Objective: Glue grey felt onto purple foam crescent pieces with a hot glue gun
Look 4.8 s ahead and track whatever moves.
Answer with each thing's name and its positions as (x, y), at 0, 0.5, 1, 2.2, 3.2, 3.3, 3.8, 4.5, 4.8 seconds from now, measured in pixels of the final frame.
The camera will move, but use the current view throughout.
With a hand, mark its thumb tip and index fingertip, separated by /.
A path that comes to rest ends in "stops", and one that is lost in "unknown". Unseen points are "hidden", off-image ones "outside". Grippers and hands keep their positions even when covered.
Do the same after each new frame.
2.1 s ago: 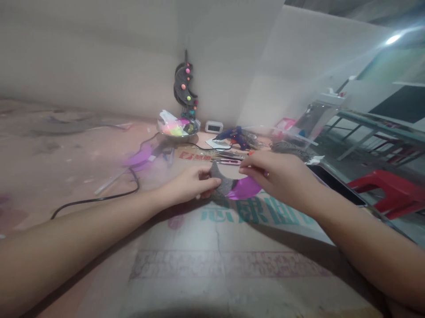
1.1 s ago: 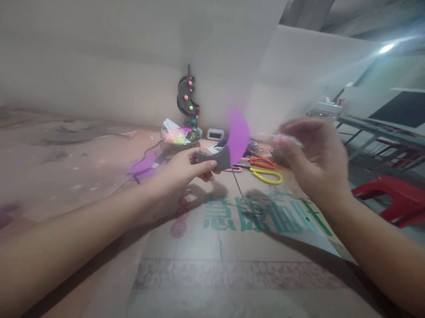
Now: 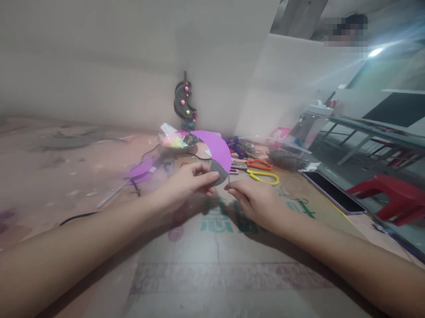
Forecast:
purple crescent partly wrapped in grey yarn: (220, 159) (227, 166) (242, 203) (226, 160) (240, 185) (238, 208) (241, 213) (248, 230) (252, 231)
grey yarn strand: (229, 182) (226, 196) (237, 200) (227, 188) (230, 200) (231, 202) (236, 198) (240, 199) (242, 195)
left hand: (222, 175)/(214, 178) (220, 183)/(211, 185) (229, 207)/(222, 208) (224, 177)/(223, 180) (227, 206)/(237, 199) (227, 211)/(238, 205) (226, 214)/(237, 207) (228, 226)/(241, 225) (230, 228)/(241, 228)
right hand: (232, 192)/(228, 195) (237, 204)/(230, 205) (250, 196)/(245, 198) (237, 194)/(233, 199) (241, 201)/(234, 201) (242, 196)/(236, 196) (246, 189)/(241, 189) (243, 182)/(242, 186) (243, 174)/(244, 177)

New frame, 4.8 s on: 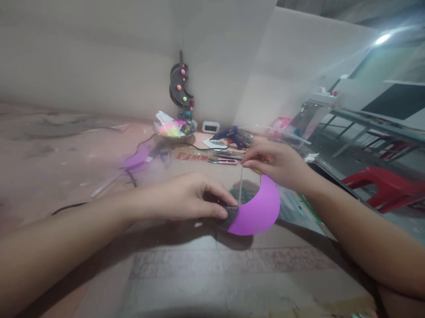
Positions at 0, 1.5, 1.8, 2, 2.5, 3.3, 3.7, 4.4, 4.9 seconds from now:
purple crescent partly wrapped in grey yarn: (250, 219) (219, 166) (219, 164) (218, 163) (219, 163) (214, 161) stops
grey yarn strand: (241, 184) (222, 184) (227, 181) (226, 182) (223, 183) (222, 176) (220, 174) (219, 172) (224, 177)
left hand: (228, 216)/(240, 216) (220, 174)/(217, 183) (221, 178)/(214, 188) (220, 178)/(214, 187) (219, 177)/(212, 185) (218, 172)/(213, 162) (213, 171)/(208, 182) (212, 168)/(205, 180) (217, 177)/(206, 186)
right hand: (243, 163)/(243, 166) (220, 182)/(225, 187) (226, 174)/(229, 183) (224, 177)/(228, 183) (221, 179)/(227, 185) (222, 180)/(226, 184) (222, 181)/(228, 185) (224, 178)/(230, 183) (228, 171)/(229, 179)

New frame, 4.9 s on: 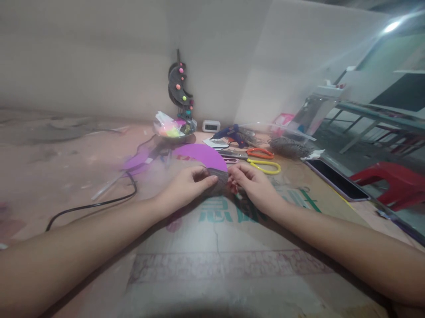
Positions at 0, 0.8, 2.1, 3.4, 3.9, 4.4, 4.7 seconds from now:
purple crescent partly wrapped in grey yarn: (212, 162) (215, 159) (223, 157) (229, 168) (229, 167) (233, 173) (237, 176)
grey yarn strand: (224, 177) (209, 167) (206, 171) (214, 161) (233, 186) (230, 164) (232, 168)
left hand: (217, 178)/(206, 186) (216, 172)/(209, 181) (202, 170)/(200, 169) (207, 163)/(211, 166) (218, 180)/(218, 158) (220, 180)/(222, 165) (224, 184)/(225, 167)
right hand: (229, 170)/(230, 179) (226, 173)/(229, 180) (231, 168)/(234, 175) (239, 157)/(241, 154) (236, 163)/(235, 164) (254, 146)/(243, 153) (235, 172)/(227, 161)

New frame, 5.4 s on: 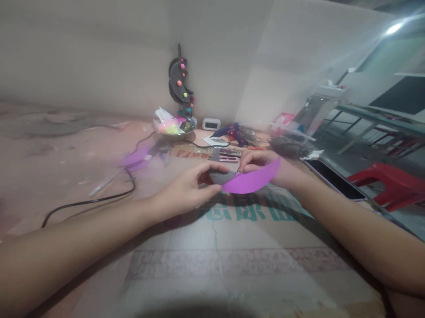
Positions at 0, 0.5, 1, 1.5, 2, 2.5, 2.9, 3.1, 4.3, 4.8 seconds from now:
purple crescent partly wrapped in grey yarn: (238, 183) (237, 186) (235, 185) (236, 191) (227, 190) (229, 191) (231, 191) (230, 191) (225, 182) (227, 183)
grey yarn strand: (236, 174) (232, 175) (232, 177) (229, 179) (224, 180) (226, 182) (231, 180) (229, 180) (234, 185) (241, 169)
left hand: (222, 188)/(228, 171) (223, 190)/(224, 178) (217, 185)/(217, 176) (218, 186)/(220, 178) (215, 187)/(223, 177) (219, 181)/(223, 167) (221, 181)/(223, 172) (220, 181)/(223, 173) (214, 176)/(219, 165) (215, 177)/(219, 167)
right hand: (241, 170)/(242, 174) (231, 175)/(234, 176) (234, 173)/(237, 176) (232, 171)/(230, 172) (226, 180)/(227, 181) (227, 181)/(235, 189) (232, 177)/(238, 181) (232, 174)/(231, 181) (245, 183)/(252, 195) (251, 169)/(254, 178)

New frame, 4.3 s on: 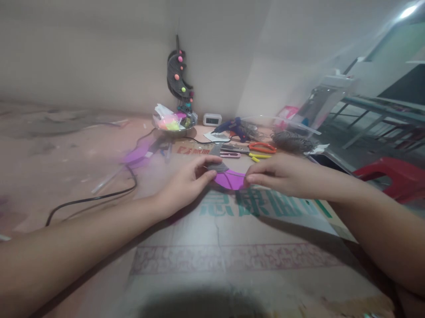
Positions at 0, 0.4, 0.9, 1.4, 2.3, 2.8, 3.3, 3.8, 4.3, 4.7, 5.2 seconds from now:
purple crescent partly wrapped in grey yarn: (227, 178) (229, 179) (227, 179) (225, 179) (219, 165) stops
grey yarn strand: (236, 181) (243, 165) (258, 202) stops
blue hot glue gun: (231, 127) (231, 127) (231, 127) (239, 133) (263, 150) (256, 157) (249, 165) (248, 166) (248, 165) (249, 165) (257, 152)
left hand: (216, 172)/(221, 161) (217, 173)/(221, 163) (212, 163)/(218, 164) (210, 158)/(218, 164) (208, 157)/(203, 157) (206, 158)/(202, 157) (208, 159)/(203, 158) stops
right hand: (247, 179)/(255, 191) (254, 165)/(257, 174) (256, 136)/(254, 134) unknown

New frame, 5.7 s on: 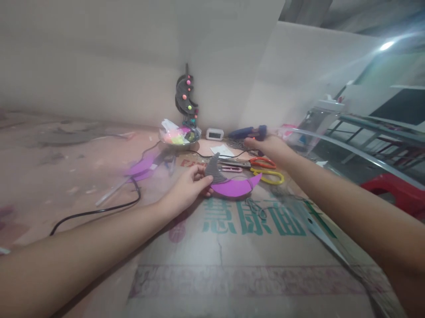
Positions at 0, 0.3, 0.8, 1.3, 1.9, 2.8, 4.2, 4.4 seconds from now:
purple crescent partly wrapped in grey yarn: (229, 187) (228, 187) (229, 186) (226, 189) (229, 192) (231, 202) stops
grey yarn strand: (258, 210) (258, 210) (258, 210) (234, 182) (252, 179) (234, 193) (235, 196) (235, 197)
blue hot glue gun: (248, 133) (232, 142) stops
left hand: (216, 177)/(211, 176) (216, 177)/(211, 176) (215, 177)/(211, 176) (216, 179)/(212, 177) (215, 179)/(212, 178) (222, 186)/(217, 182) (221, 196)/(221, 197) (220, 196)/(217, 198)
right hand: (245, 140)/(246, 143) (232, 148)/(236, 151) (248, 149)/(247, 153) (238, 181)/(238, 184) (261, 178)/(267, 182) (234, 191)/(236, 195) (231, 185)/(237, 192) (231, 186)/(236, 192)

